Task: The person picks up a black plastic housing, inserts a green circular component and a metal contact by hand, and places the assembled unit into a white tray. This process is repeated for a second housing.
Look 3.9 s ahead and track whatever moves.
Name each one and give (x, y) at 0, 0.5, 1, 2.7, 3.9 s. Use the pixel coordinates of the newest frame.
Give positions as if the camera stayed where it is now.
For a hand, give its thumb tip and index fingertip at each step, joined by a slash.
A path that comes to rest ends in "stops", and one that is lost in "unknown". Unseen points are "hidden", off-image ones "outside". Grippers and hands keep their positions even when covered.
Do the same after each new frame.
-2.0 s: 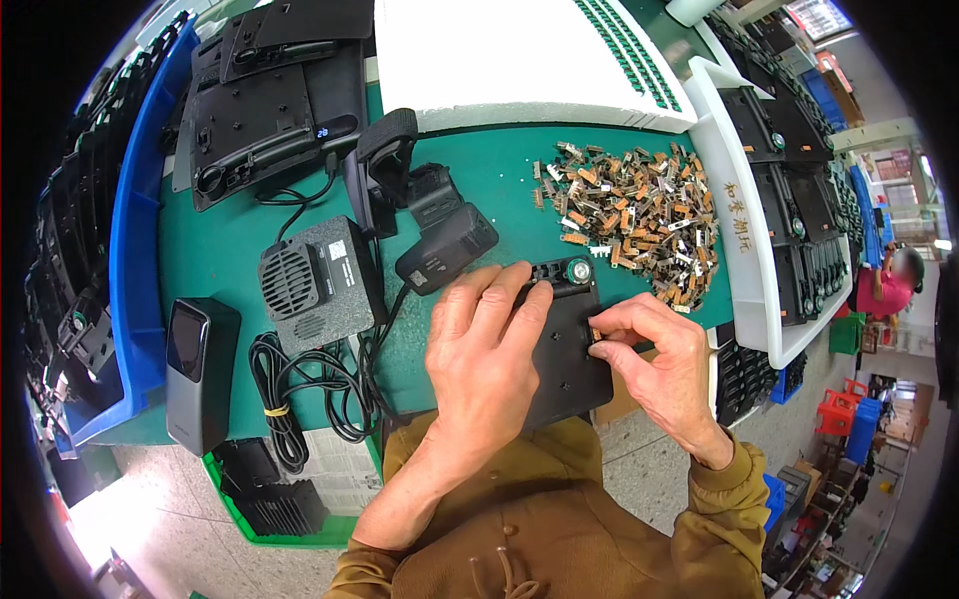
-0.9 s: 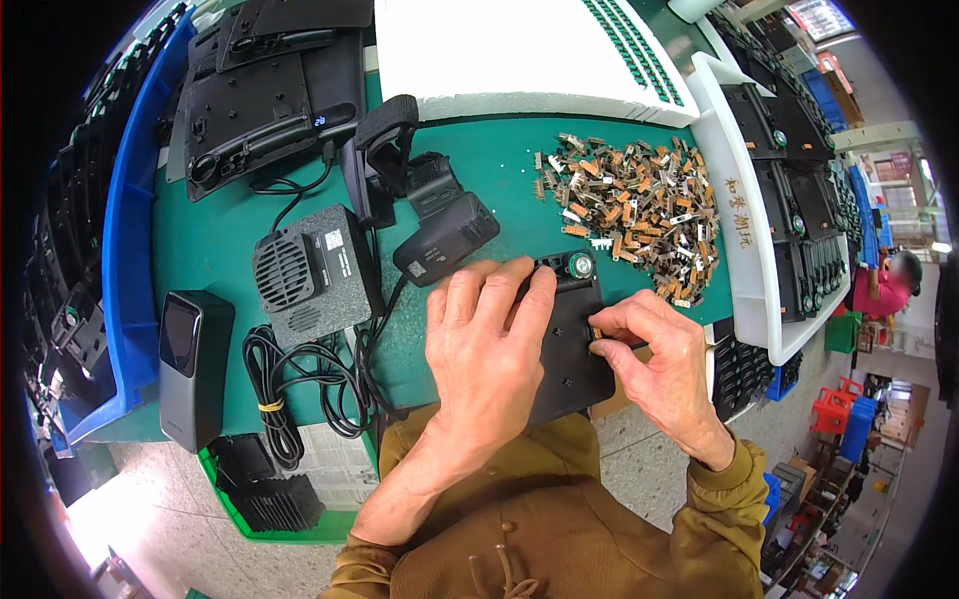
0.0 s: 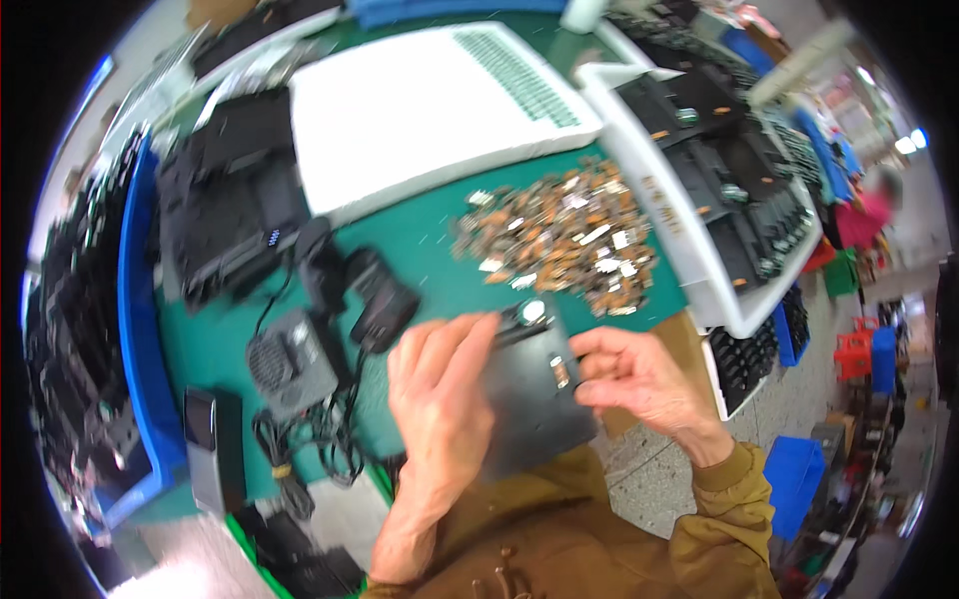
black plastic housing: (521, 389) (705, 225) (734, 167) (745, 153) (745, 153)
black plastic housing: (247, 129) (247, 129) (247, 129) (247, 129) (226, 143)
small orange metal contact: (559, 371) (749, 232) (756, 191) hidden hidden
left hand: (471, 363)/(485, 321) (470, 368)/(457, 325) (463, 365)/(453, 327) (507, 382)/(508, 335) (517, 389)/(508, 350)
right hand: (577, 395)/(560, 355) (757, 253)/(749, 229) (753, 197)/(759, 192) (288, 169)/(285, 136) (211, 178)/(270, 139)

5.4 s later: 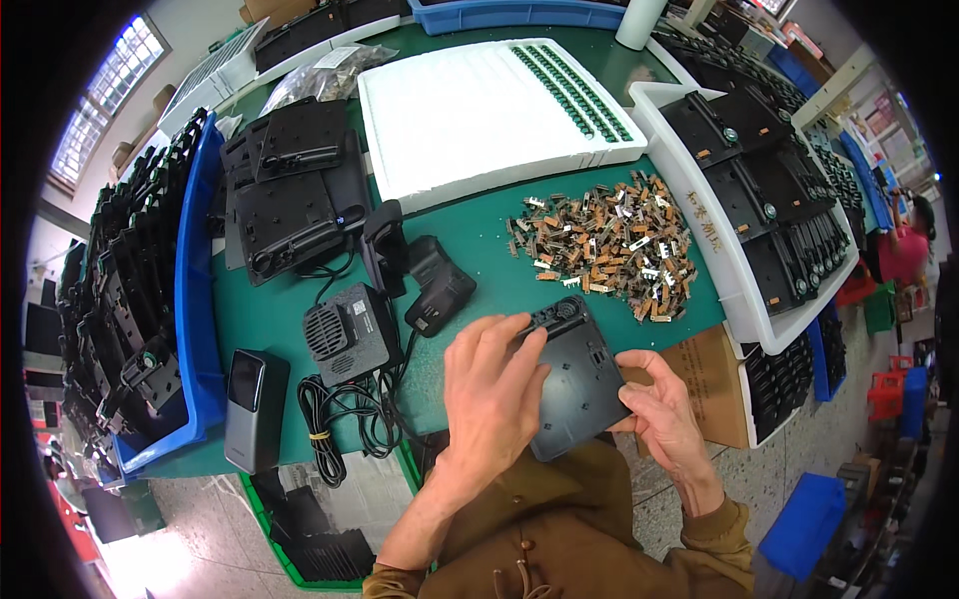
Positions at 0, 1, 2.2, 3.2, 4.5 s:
black plastic housing: (563, 380) (548, 363) (549, 382) stops
left hand: (535, 372)/(537, 336) (524, 365)/(542, 332) (525, 358)/(541, 325) stops
right hand: (623, 392)/(615, 363) (595, 138)/(596, 132) (578, 318)/(569, 303) (588, 316)/(580, 298) (582, 290)/(575, 280)

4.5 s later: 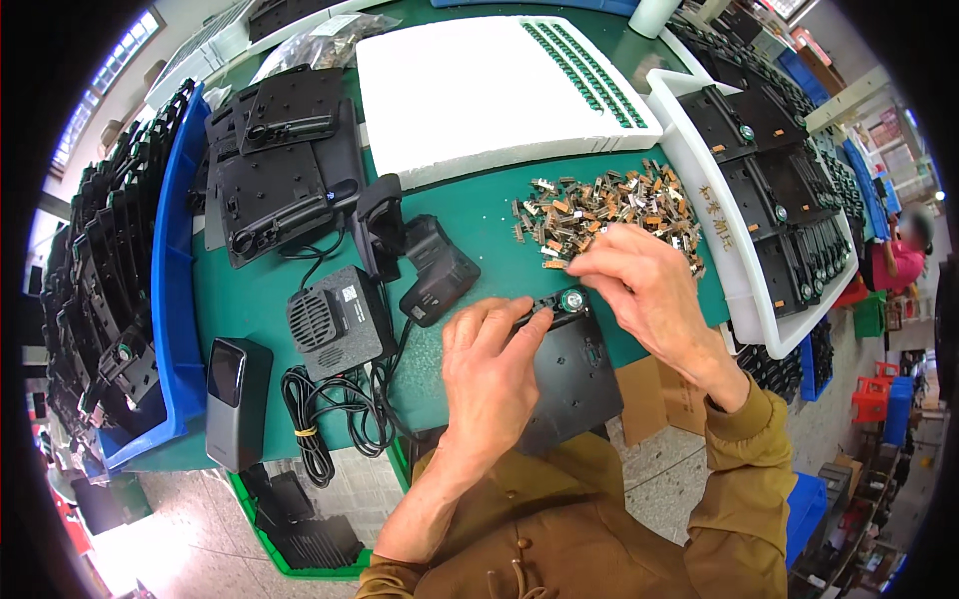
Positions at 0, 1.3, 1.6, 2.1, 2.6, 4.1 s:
small orange metal contact: (556, 264) (595, 353) stops
right hand: (592, 279)/(586, 268) (597, 368)/(602, 356) (600, 368)/(607, 361) (598, 364)/(606, 366) (603, 362)/(614, 366) (621, 373)/(617, 347)

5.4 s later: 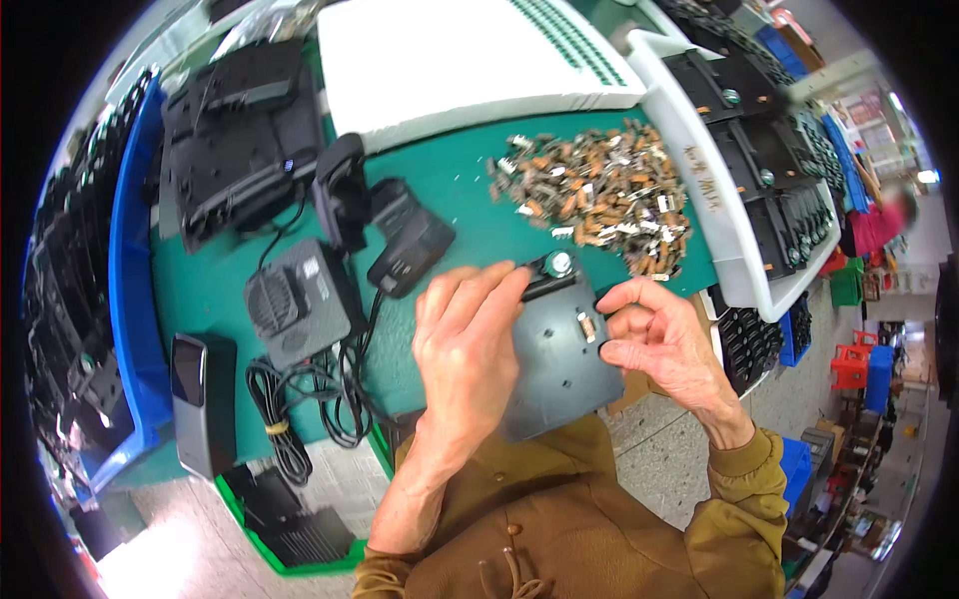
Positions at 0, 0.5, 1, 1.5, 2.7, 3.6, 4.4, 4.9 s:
black plastic housing: (551, 350) (711, 257) (765, 161) (758, 155) (777, 144) stops
black plastic housing: (252, 78) (252, 78) (252, 78) (252, 78) (252, 78) (241, 58) (529, 331) (515, 323)
green circular component: (559, 265) (769, 198) (810, 171) (800, 164) hidden hidden hidden hidden
small orange metal contact: (586, 326) (762, 260) (788, 187) (777, 177) hidden hidden hidden hidden
left hand: (504, 313)/(513, 277) (492, 314)/(476, 280) (487, 318)/(479, 283) (484, 322)/(479, 287) (529, 326)/(526, 290) (532, 328)/(532, 295) (524, 375)/(455, 298) (502, 359)/(444, 284)
right hand: (600, 354)/(599, 314) (772, 294)/(775, 251) (784, 192)/(795, 195) (770, 183)/(783, 187) (475, 50)/(469, 41) (253, 95)/(264, 57) (611, 324)/(597, 248) (561, 327)/(566, 262)

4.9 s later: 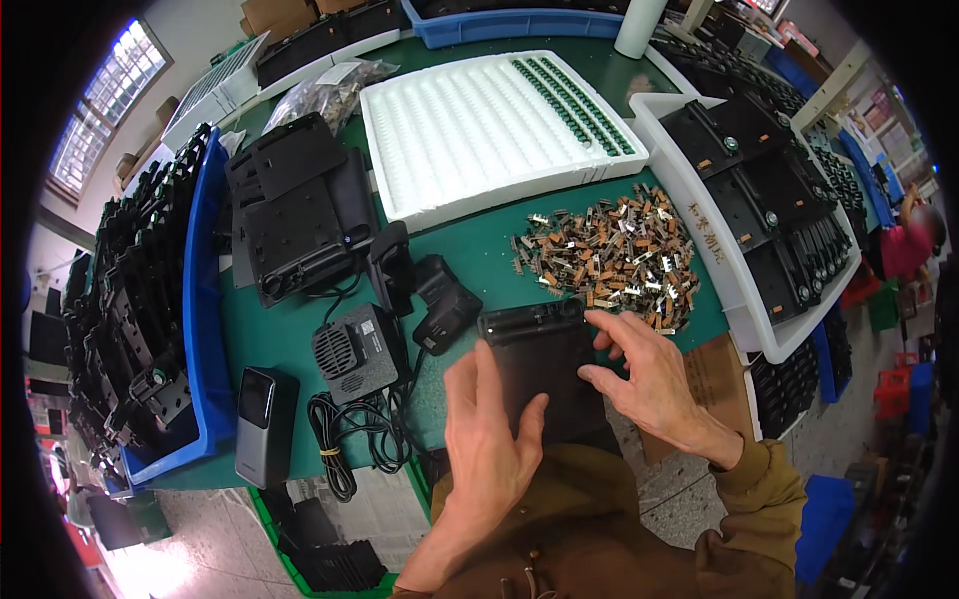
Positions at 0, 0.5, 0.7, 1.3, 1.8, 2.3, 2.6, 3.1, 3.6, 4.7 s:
black plastic housing: (542, 371) (547, 381) (548, 388) (548, 392) (551, 385) (552, 379) (551, 378) (553, 375) hidden (557, 380)
green circular component: hidden hidden hidden hidden hidden (589, 146) (589, 147) (586, 232) (574, 305) (566, 312)
left hand: (532, 403)/(483, 337) (519, 379)/(527, 326) (515, 391)/(525, 329) (504, 380)/(520, 334) (513, 378)/(525, 329) (520, 375)/(529, 325) (520, 372)/(532, 326) (517, 365)/(531, 318) unknown
right hand: (587, 376)/(591, 319) (589, 381)/(587, 329) (594, 350)/(585, 321) (583, 314)/(555, 294) (643, 207)/(627, 187) (599, 154)/(587, 138) (595, 146)/(596, 137) (593, 223)/(579, 215) (581, 311)/(572, 297) (582, 325)/(575, 307)

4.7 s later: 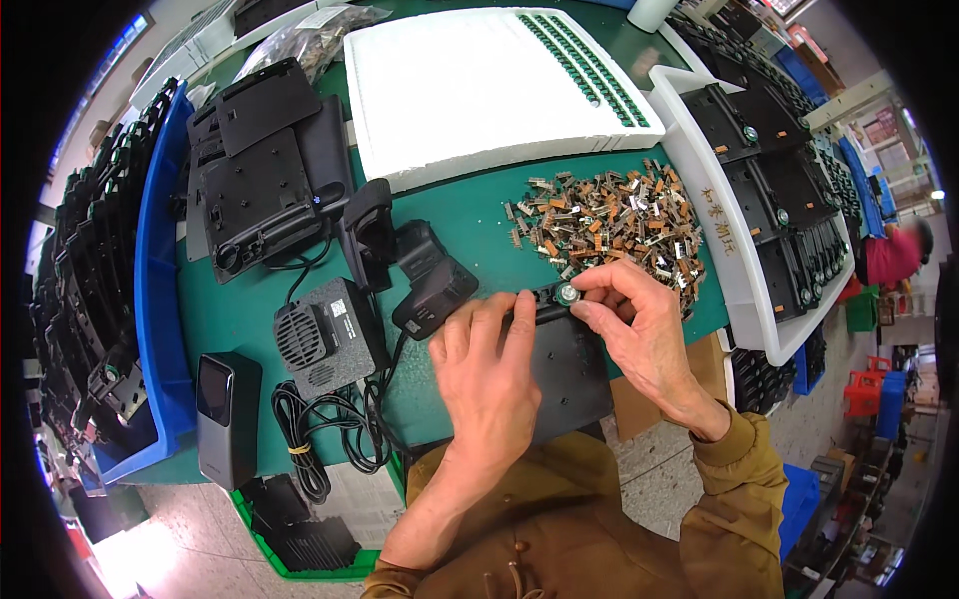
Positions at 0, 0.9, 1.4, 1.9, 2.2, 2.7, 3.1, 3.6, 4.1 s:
small orange metal contact: hidden hidden (597, 294) (596, 297) (597, 303) (594, 346) (591, 353) stops
right hand: (581, 308)/(576, 287) (582, 304)/(569, 285) (632, 303)/(622, 281) (608, 318)/(601, 297) (612, 317)/(602, 302) (604, 356)/(597, 339) (600, 361)/(593, 345) (597, 362)/(590, 346) (616, 387)/(612, 364)

